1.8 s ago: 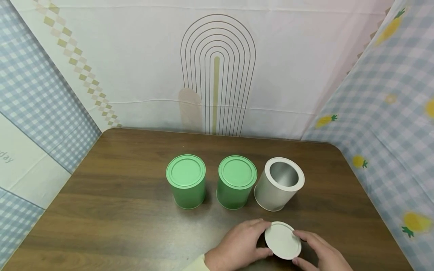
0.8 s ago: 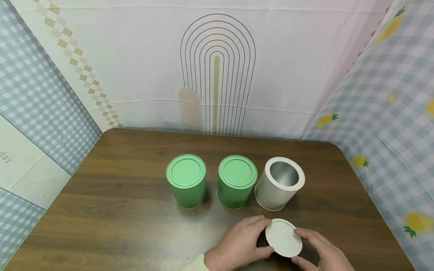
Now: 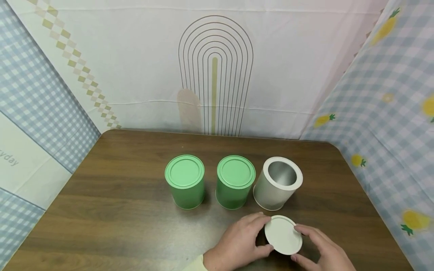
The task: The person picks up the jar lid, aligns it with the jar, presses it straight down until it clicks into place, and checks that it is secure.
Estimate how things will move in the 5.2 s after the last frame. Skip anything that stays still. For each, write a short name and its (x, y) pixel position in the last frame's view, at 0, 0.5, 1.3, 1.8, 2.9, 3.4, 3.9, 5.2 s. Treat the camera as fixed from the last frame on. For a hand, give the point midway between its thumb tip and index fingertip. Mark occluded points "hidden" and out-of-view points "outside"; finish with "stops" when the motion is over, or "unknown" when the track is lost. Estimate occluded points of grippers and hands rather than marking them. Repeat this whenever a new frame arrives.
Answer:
round white jar lid: (283, 235) (283, 233) (287, 225) (287, 218) (287, 210) (288, 208) (287, 204) (288, 199)
left hand: (273, 231) (274, 230) (276, 223) (276, 216) (276, 208) (277, 206) (277, 202) (278, 198)
right hand: (292, 242) (293, 239) (298, 234) (298, 229) (298, 221) (299, 218) (299, 214) (299, 209)

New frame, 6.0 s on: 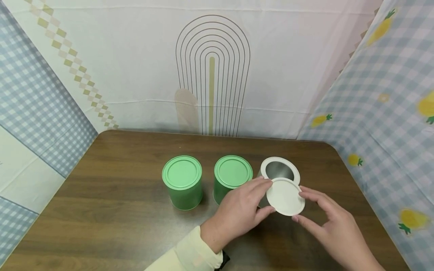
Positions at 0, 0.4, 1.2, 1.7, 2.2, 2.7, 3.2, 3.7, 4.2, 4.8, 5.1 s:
round white jar lid: (285, 197) (284, 195) (284, 193) (283, 191) (282, 190) (282, 189) (282, 187) (282, 185) (282, 182) (280, 179) (279, 178)
left hand: (275, 196) (274, 194) (274, 192) (273, 192) (273, 191) (272, 189) (271, 187) (271, 186) (271, 182) (270, 180) (269, 179)
right hand: (296, 206) (295, 205) (294, 202) (293, 201) (293, 200) (293, 199) (292, 196) (291, 194) (291, 190) (290, 186) (288, 185)

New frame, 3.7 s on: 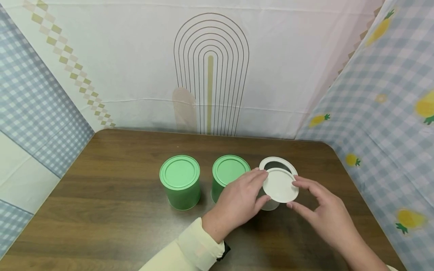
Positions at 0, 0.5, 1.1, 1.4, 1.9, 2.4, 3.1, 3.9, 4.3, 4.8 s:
round white jar lid: (281, 185) (281, 182) (279, 179) (278, 179) (277, 178) (277, 177) (277, 175) (279, 173) stops
left hand: (270, 186) (270, 183) (269, 180) (268, 179) (266, 179) (266, 177) (268, 177) (269, 174) stops
right hand: (291, 194) (291, 190) (289, 186) (288, 186) (287, 184) (286, 183) (287, 179) (289, 177) stops

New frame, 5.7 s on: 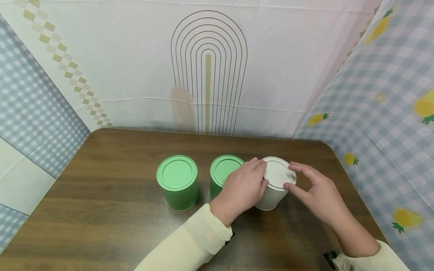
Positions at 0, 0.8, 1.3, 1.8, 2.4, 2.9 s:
left hand: (267, 173) (266, 174) (265, 175) (266, 176) (268, 176) (261, 180)
right hand: (287, 175) (283, 175) (283, 174) (284, 176) (284, 179) (284, 186)

